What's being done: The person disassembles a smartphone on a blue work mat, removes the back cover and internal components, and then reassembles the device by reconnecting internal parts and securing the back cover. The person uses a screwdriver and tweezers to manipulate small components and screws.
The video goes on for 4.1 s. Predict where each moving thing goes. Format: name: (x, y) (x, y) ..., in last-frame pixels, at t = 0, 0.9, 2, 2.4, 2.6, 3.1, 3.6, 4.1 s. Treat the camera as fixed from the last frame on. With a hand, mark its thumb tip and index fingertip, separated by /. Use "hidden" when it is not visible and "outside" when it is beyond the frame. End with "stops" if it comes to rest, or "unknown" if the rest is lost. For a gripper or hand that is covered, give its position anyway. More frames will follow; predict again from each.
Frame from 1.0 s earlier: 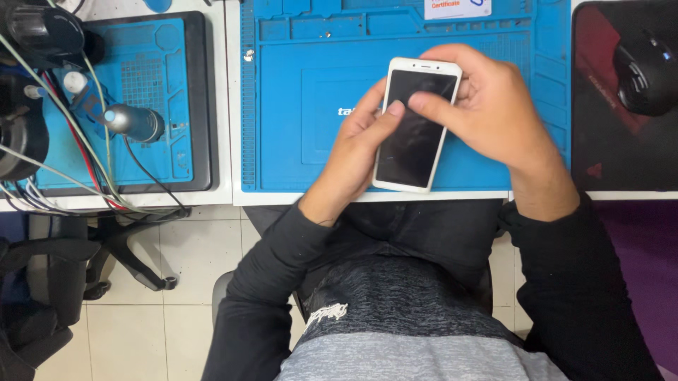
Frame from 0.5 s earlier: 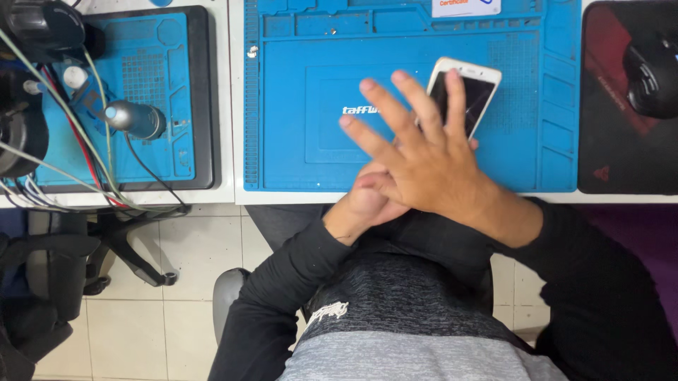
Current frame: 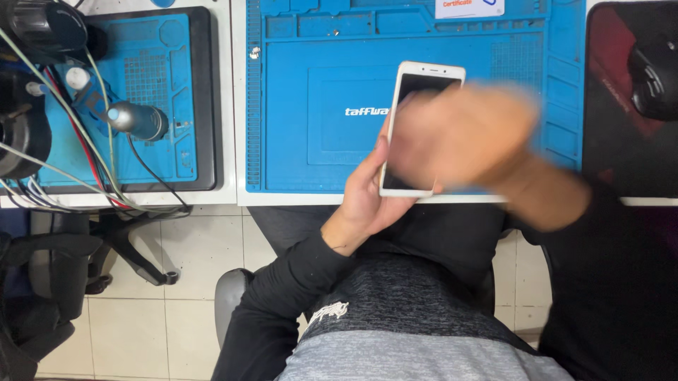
gold smartphone with white front: (422, 129) (413, 129) (425, 125) (404, 131) (411, 122) (404, 105) (401, 101) (397, 100)
left hand: (377, 143)/(410, 106) (370, 134)/(400, 104) (368, 137)/(431, 112) (361, 125)/(418, 109) (378, 117)/(401, 95) (388, 107)/(381, 64) (390, 102)/(372, 51) (373, 77)/(372, 43)

